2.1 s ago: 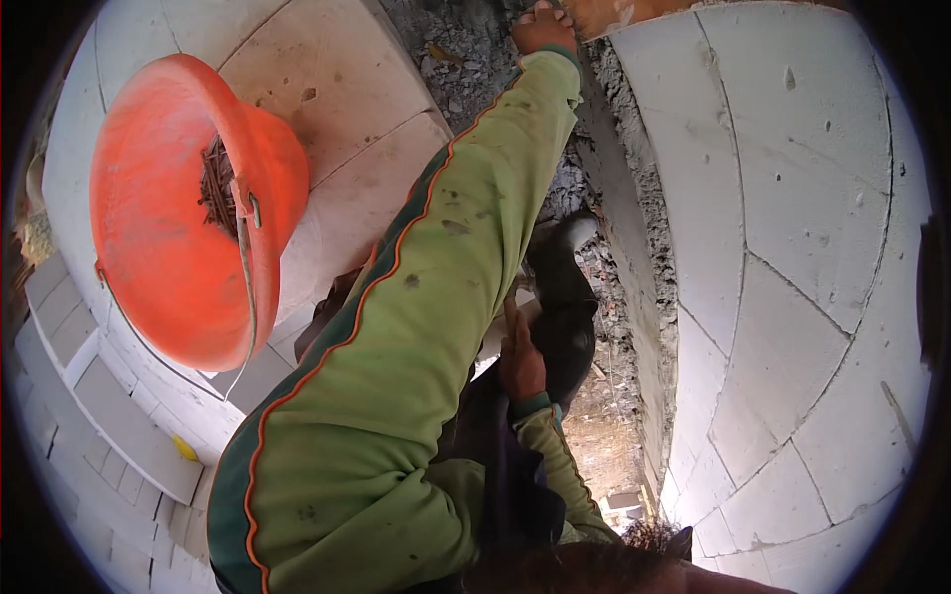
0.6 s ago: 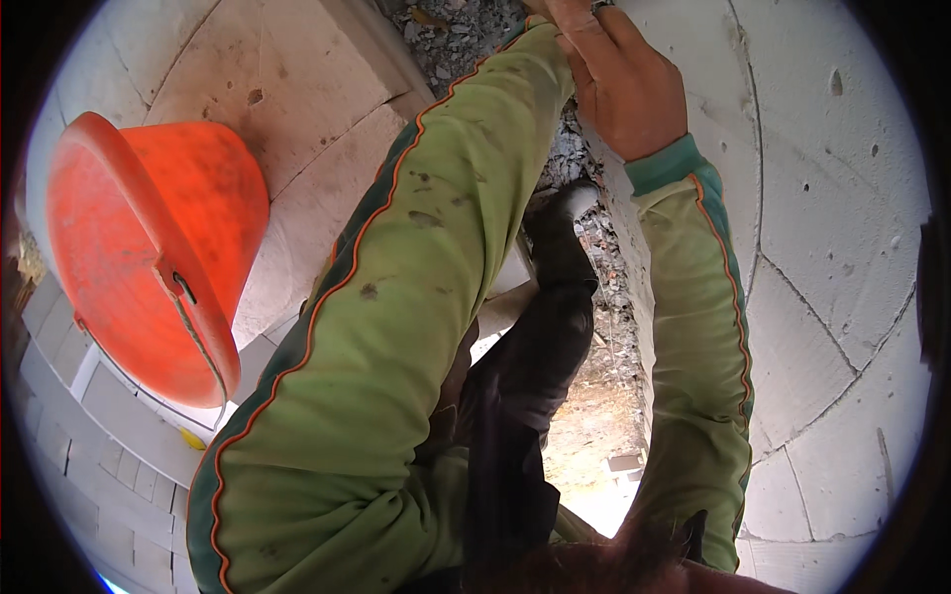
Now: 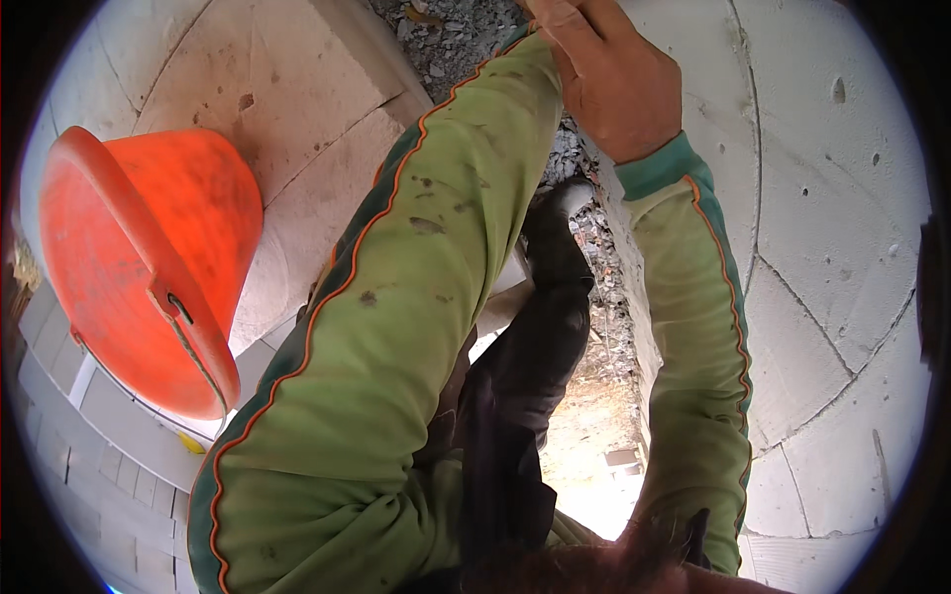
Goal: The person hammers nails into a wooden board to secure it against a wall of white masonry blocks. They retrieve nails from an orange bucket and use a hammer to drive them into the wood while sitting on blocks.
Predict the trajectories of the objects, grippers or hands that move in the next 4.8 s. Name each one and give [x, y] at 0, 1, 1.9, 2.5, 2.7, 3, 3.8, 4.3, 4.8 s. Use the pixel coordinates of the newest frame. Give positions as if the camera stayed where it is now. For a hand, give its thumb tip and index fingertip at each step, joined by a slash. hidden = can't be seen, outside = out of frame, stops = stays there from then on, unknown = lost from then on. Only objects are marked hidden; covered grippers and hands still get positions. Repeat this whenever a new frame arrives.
claw hammer with wooden handle: [553, 9] [609, 14] [609, 19] [555, 34] [566, 11] [590, 13] [591, 19] [572, 6] [559, 333]
right hand: [570, 36]/outside [601, 24]/outside [595, 29]/[615, 18] [584, 47]/[608, 34] [577, 33]/[601, 24] [589, 21]/[608, 13] [582, 23]/[606, 23] [586, 46]/[597, 38] [560, 356]/[562, 352]

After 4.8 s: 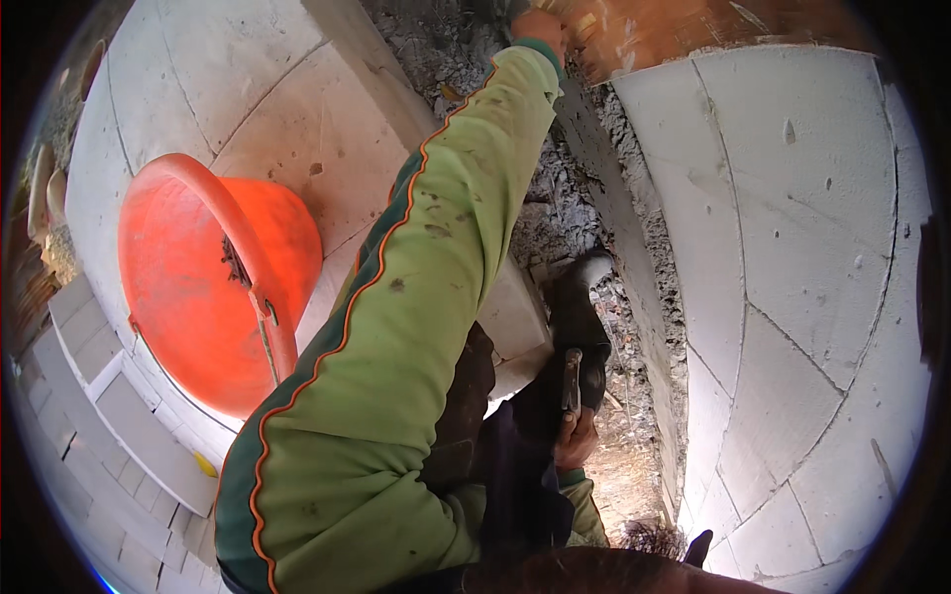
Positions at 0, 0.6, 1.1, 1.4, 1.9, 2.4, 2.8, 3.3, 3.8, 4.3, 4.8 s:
claw hammer with wooden handle: [572, 389] [582, 363] [589, 366] [583, 409] [581, 392] [582, 393] [583, 386] [583, 387] [583, 379] [578, 384] [575, 378]
metal nail: hidden hidden hidden hidden hidden hidden hidden [247, 199] [203, 233] [202, 265] [302, 110]
left hand: [526, 26]/[518, 21] [534, 30]/[534, 26] outside/[556, 586] [195, 310]/[198, 300] [266, 220]/[266, 196] [288, 239]/[305, 221] [261, 210]/[272, 193] [247, 240]/[257, 227] [207, 256]/[225, 243] [211, 258]/[211, 256] [271, 282]/[281, 268]
right hand: [572, 410]/[575, 407] [578, 385]/[579, 383] [588, 371]/[596, 363] [574, 424]/[583, 414] [569, 406]/[576, 403] [571, 406]/[577, 405] [572, 404]/[577, 403] [572, 402]/[577, 405] [572, 397]/[579, 398] [570, 399]/[575, 404] [564, 397]/[573, 403]

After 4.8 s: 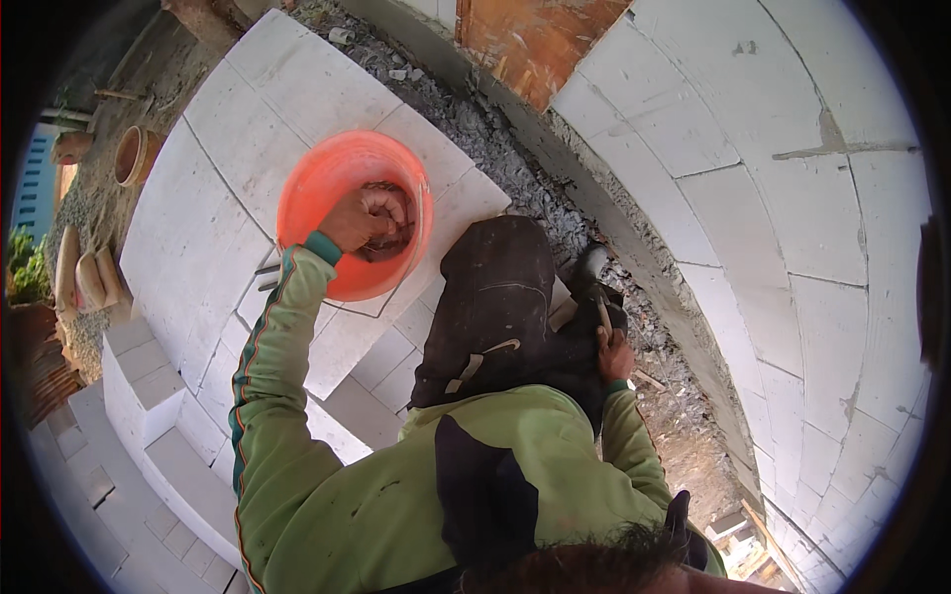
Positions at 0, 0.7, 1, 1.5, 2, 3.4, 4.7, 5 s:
claw hammer with wooden handle: [603, 315] [604, 317] [628, 312] [621, 84] [575, 39] [571, 13] [638, 122] [640, 248]
metal nail: [429, 116] [516, 39] [532, 54] [560, 54] [576, 53] hidden hidden hidden
left hand: [394, 223]/[401, 213] [533, 40]/[532, 38] [545, 49]/[543, 47] [569, 53]/[569, 50] [576, 47]/[577, 49] [575, 59]/[551, 41] [551, 84]/[515, 77] [632, 264]/[635, 220]
right hand: [601, 329]/[611, 340] [601, 333]/[611, 344] [623, 328]/[625, 337] [648, 128]/[638, 89] [585, 48]/[561, 30] [585, 45]/[561, 19] [643, 148]/[643, 126] [634, 318]/[625, 314]

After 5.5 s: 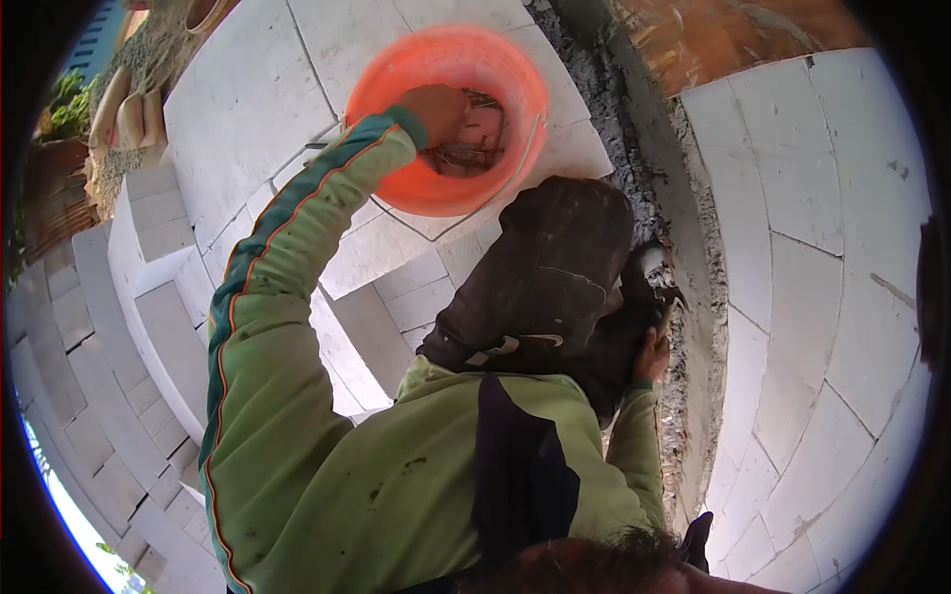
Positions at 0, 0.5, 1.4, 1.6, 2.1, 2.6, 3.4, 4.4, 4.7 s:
claw hammer with wooden handle: [663, 319] [659, 316] [659, 318] [659, 324] [869, 240] hidden hidden hidden hidden
left hand: [456, 125]/[453, 125] [475, 99]/[469, 105] unknown
right hand: [653, 327]/[656, 336] [646, 325]/[650, 334] [645, 328]/[648, 338] [646, 333]/[646, 343] [844, 287]/[873, 264] unknown

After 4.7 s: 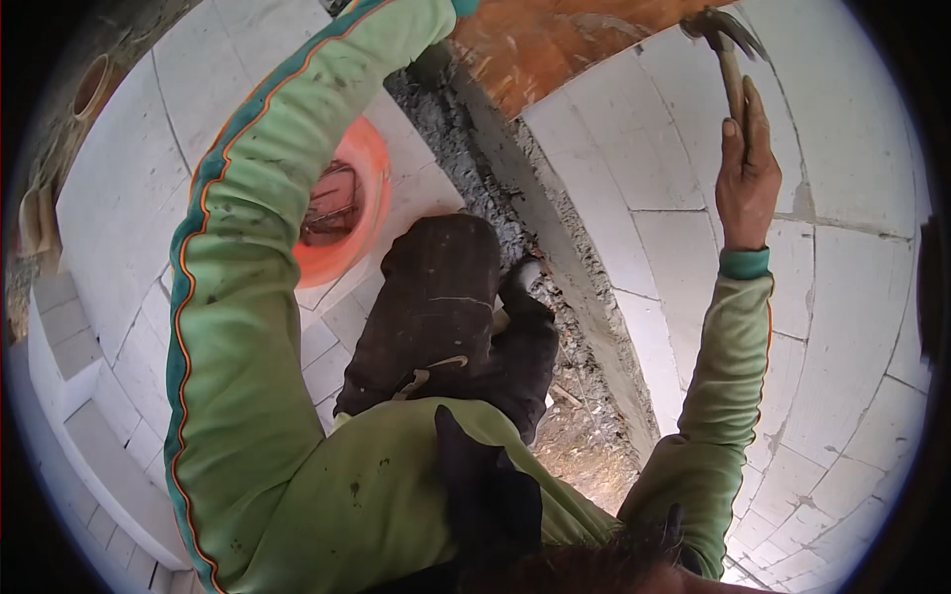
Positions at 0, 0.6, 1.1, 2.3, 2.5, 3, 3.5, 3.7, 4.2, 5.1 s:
claw hammer with wooden handle: [730, 71] [511, 301] [512, 305] [516, 308] [518, 301] [526, 292] [569, 267] [564, 262] [516, 228] [539, 229]
metal nail: hidden hidden hidden hidden hidden [355, 131] [503, 284] [488, 287] [391, 274] [455, 177]
left hand: outside [334, 187]/[336, 183] [333, 181]/[343, 167] [366, 160]/[365, 161] [378, 169]/[384, 178] [365, 140]/[377, 137] [481, 295]/[484, 285] [474, 297]/[474, 290] [364, 291]/[357, 283] [465, 185]/[462, 182]
right hand: [728, 117]/[745, 87] [493, 338]/[502, 337] [495, 337]/[500, 324] [496, 337]/[504, 312] [496, 335]/[504, 310] [501, 320]/[505, 324] [520, 291]/[531, 290] [511, 290]/[525, 287] [498, 257]/[489, 261] [519, 249]/[509, 254]

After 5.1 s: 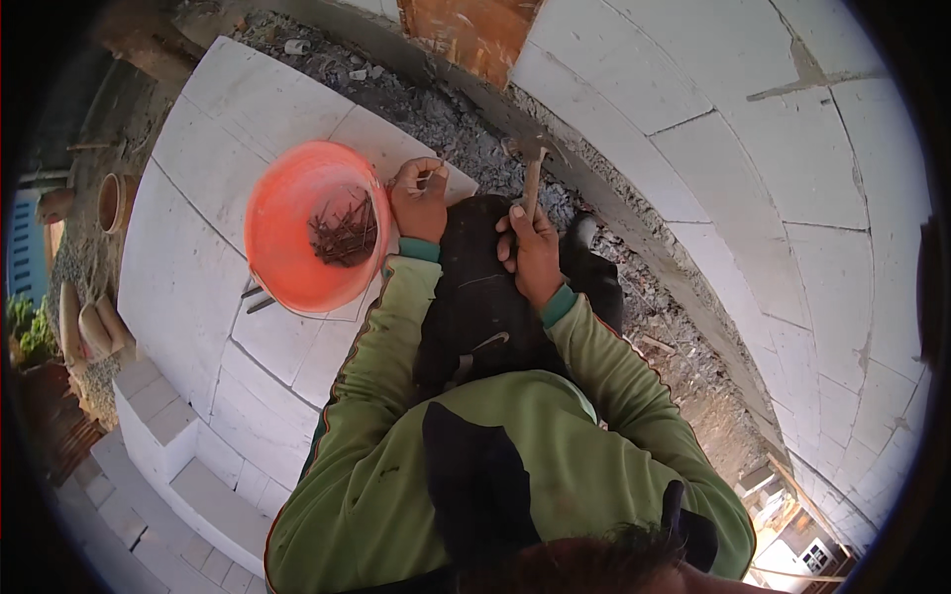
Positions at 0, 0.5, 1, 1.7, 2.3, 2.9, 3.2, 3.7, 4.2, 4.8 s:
claw hammer with wooden handle: [532, 181] [528, 188] [429, 151] [421, 155] [478, 123] [608, 289] [601, 287] [606, 290] [644, 268] [627, 249]
orange bucket of nails: [318, 226] [273, 263] [257, 265] stops
metal nail: [434, 168] [377, 162] [392, 164] [395, 172] [400, 157] [379, 173] [443, 38] outside hidden outside
left hand: [446, 170]/[443, 169] [375, 183]/[370, 181] [394, 179]/[388, 178] [397, 177]/[394, 175] [396, 177]/[393, 176] [383, 169]/[380, 166] [438, 55]/[435, 45] unknown
right hand: [520, 207]/[514, 216] [527, 217]/[529, 223] [459, 171]/[450, 149] [448, 166]/[435, 147] [492, 153]/[488, 127] [607, 304]/[608, 293] [600, 308]/[601, 300] [601, 311]/[607, 300] [635, 298]/[644, 282] [620, 279]/[618, 269]

